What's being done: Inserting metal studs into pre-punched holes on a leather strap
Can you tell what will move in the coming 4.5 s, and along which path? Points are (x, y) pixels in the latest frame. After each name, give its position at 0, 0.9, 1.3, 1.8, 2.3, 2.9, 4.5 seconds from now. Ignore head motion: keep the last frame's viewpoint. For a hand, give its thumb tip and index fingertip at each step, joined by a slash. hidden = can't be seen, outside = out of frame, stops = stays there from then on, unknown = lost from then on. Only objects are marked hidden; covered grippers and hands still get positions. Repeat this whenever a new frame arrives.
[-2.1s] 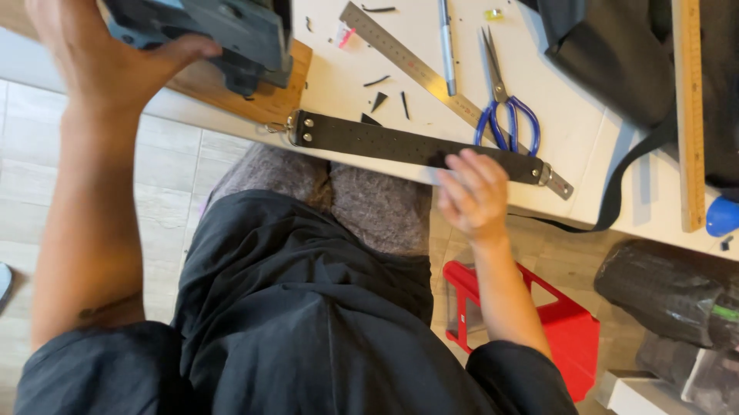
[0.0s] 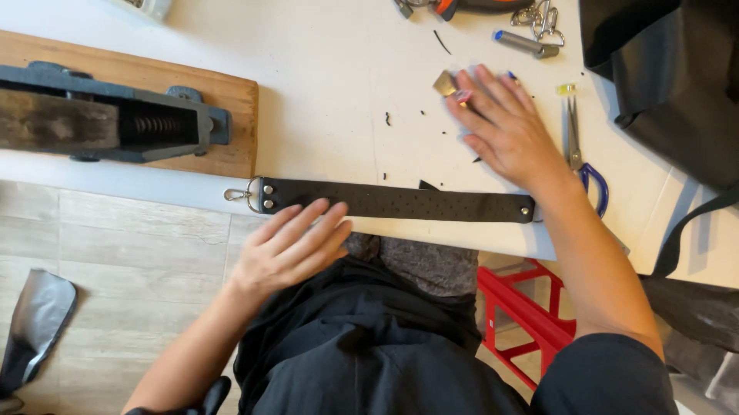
hand press on wooden base: (121, 115) (121, 115) (121, 115) (121, 115) (115, 127) outside hidden
clear compartment box of studs: (141, 7) (141, 7) outside outside outside (399, 2) (346, 87)
steel ruler: (525, 161) (563, 176) stops
blue-handled scissors: (577, 164) (604, 154) stops
silver pen with blue tip: (514, 81) (576, 87) stops
small pink clip: (463, 99) (523, 58) stops
left hand: (346, 247)/(348, 222) (389, 221)/(385, 183) (388, 223)/(384, 183) (353, 247)/(362, 248) (202, 179)/outside (201, 98)/outside outside
right hand: (462, 133)/(447, 99) outside outside outside outside (438, 117)/(411, 121) (265, 126)/(265, 108)

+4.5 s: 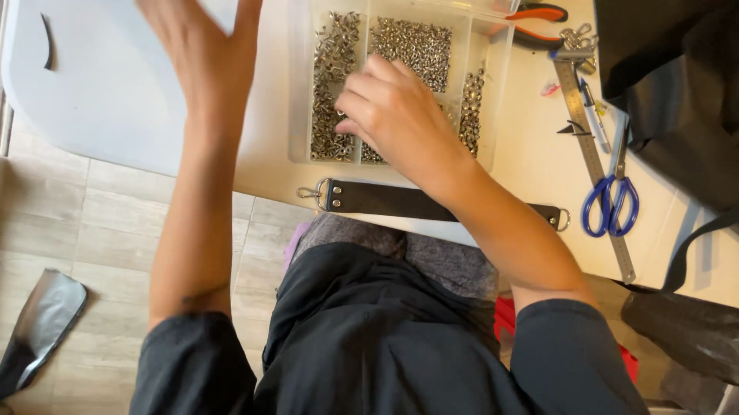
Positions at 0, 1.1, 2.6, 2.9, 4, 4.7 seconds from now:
black leather strap with clasp: (433, 205) (433, 205) (440, 206) (436, 209) (404, 247) (399, 250)
silver stud post: hidden (338, 97) (443, 203) (414, 210) (409, 241) (401, 243)
left hand: (249, 1)/outside (348, 209)/(360, 205) (363, 200)/(365, 193) (363, 205)/(363, 189) (384, 251)/(386, 263) (385, 268)/(388, 269)
right hand: (341, 128)/(346, 112) (334, 100)/(332, 102) (445, 203)/(450, 201) (415, 212)/(419, 206) (408, 245)/(413, 240) (402, 246)/(405, 245)

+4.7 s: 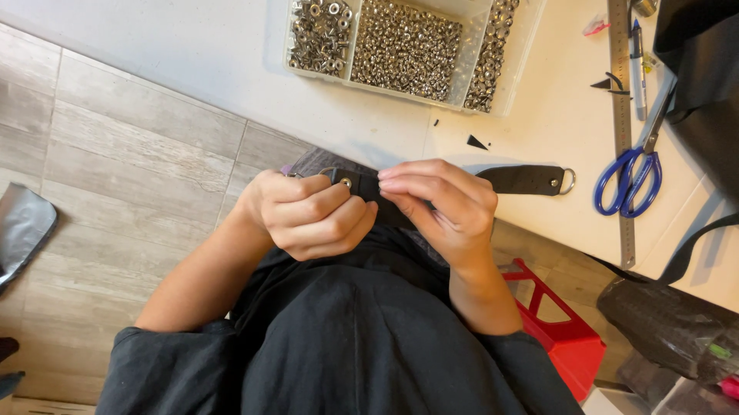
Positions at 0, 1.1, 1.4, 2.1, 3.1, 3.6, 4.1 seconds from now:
black leather strap with clasp: (381, 198) (397, 190) (405, 202) (316, 203) (303, 141) (294, 136) (358, 156)
silver stud post: (380, 182) (392, 212) (391, 224) (299, 186) (287, 154) (280, 155) (330, 176)
left hand: (356, 210)/(361, 214) (383, 208)/(389, 132) (369, 277)/(388, 205) (304, 216)/(311, 194) (300, 166)/(298, 147) (295, 162)/(287, 139) (344, 181)/(339, 164)
right hand: (380, 186)/(385, 186) (401, 203)/(400, 198) (420, 241)/(400, 228) (335, 21)/outside outside outside (368, 153)/(386, 155)

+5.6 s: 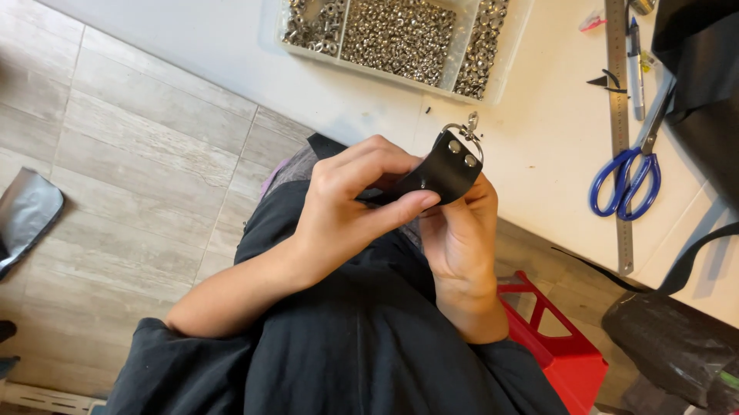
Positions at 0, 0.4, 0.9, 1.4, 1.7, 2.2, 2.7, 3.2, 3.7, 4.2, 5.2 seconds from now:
black leather strap with clasp: (442, 175) (446, 174) (443, 170) (427, 160) (421, 154) (402, 146) (391, 129) (398, 126) (435, 136) (445, 147) (411, 134)
silver stud post: (423, 184) (425, 184) (420, 179) (408, 174) (403, 166) (384, 158) (384, 128) (389, 130) (426, 154) (435, 169) (402, 137)
silver stud post: hidden hidden hidden (432, 183) (422, 177) (403, 170) (403, 134) (410, 135) (445, 154) hidden hidden
round silver stud cap: hidden hidden hidden hidden hidden hidden (468, 53) (480, 65) (449, 150) (455, 174) (425, 140)
left hand: (433, 198)/(424, 175) (436, 196)/(424, 179) (433, 189)/(422, 172) (419, 182)/(411, 173) (413, 166)/(407, 163) (402, 152)/(396, 156) (381, 136)/(386, 133) (396, 140)/(396, 132) (431, 155)/(431, 149) (441, 167)/(437, 164) (392, 141)/(408, 136)
right hand: (437, 190)/(437, 183) (449, 186)/(443, 184) (461, 210)/(449, 182) (446, 175)/(441, 172) (438, 170)/(433, 177) (415, 162)/(415, 168) (453, 65)/(472, 45) (481, 63)/(486, 59) (447, 146)/(453, 155) (448, 171)/(473, 173) (460, 73)/(471, 59)

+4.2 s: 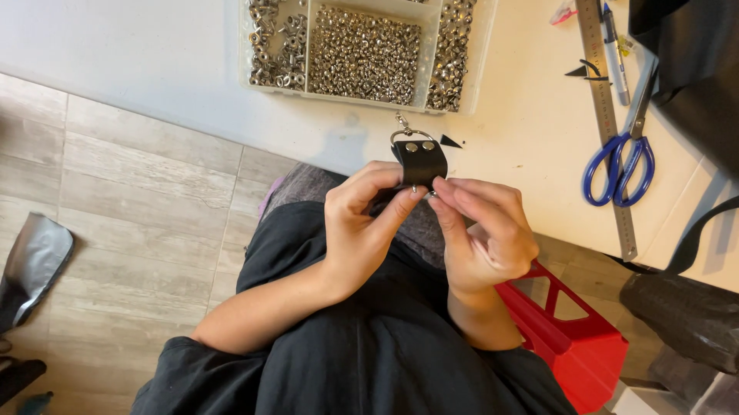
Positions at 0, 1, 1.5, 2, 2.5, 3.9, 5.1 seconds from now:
black leather strap with clasp: (420, 167) (386, 156) (390, 163) (389, 156) (390, 163) (340, 161) (234, 144)
silver stud post: (413, 189) (378, 161) (385, 164) hidden hidden hidden hidden
round silver stud cap: (433, 194) (401, 161) (407, 164) (403, 162) (406, 166) hidden (253, 150)
round silver stud cap: hidden (437, 80) (438, 68) (396, 159) (401, 164) (330, 174) (231, 159)
left hand: (419, 187)/(415, 184) (367, 167)/(384, 158) (370, 176)/(375, 160) (385, 177)/(384, 161) (387, 181)/(382, 164) (345, 176)/(342, 165) (240, 175)/(231, 143)
right hand: (426, 191)/(450, 191) (431, 85)/(440, 71) (439, 66)/(448, 71) (399, 162)/(402, 161) (401, 159)/(400, 167) (333, 186)/(329, 185) (282, 81)/(288, 56)

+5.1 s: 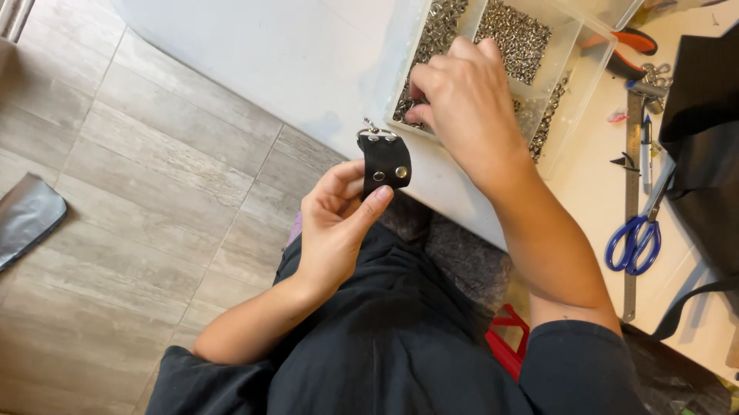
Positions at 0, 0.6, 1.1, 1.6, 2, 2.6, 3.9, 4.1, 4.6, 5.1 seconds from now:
black leather strap with clasp: (386, 165) (418, 183) (438, 196) (461, 205) (478, 213) (480, 206) (449, 206) (436, 192) (377, 159) (396, 166)
round silver stud cap: (401, 173) (435, 168) (460, 184) (482, 199) (499, 213) (498, 202) (463, 209) (450, 195) (385, 139) (410, 150)
round silver stud cap: (379, 176) (411, 176) (433, 184) (458, 197) (476, 205) (476, 204) (443, 208) (427, 194) (365, 141) (390, 148)
silver stud post: (411, 108) (447, 182) hidden hidden hidden hidden (453, 230) (442, 219) (387, 168) (407, 183)
silver stud post: hidden hidden hidden hidden hidden hidden hidden hidden (403, 88) (451, 129)
left hand: (386, 192)/(379, 163) (416, 214)/(405, 171) (442, 218)/(427, 179) (464, 227)/(455, 193) (476, 230)/(473, 194) (478, 233)/(470, 225) (449, 225)/(443, 213) (434, 212)/(428, 199) (379, 179)/(381, 172) (382, 185)/(386, 171)
right hand: (406, 116)/(423, 99) (456, 185)/(457, 170) (468, 204)/(460, 205) (476, 214)/(472, 204) (482, 219)/(483, 211) (499, 224)/(493, 216) (455, 225)/(456, 225) (444, 211)/(448, 213) (395, 96)/(414, 82) (452, 127)/(455, 129)

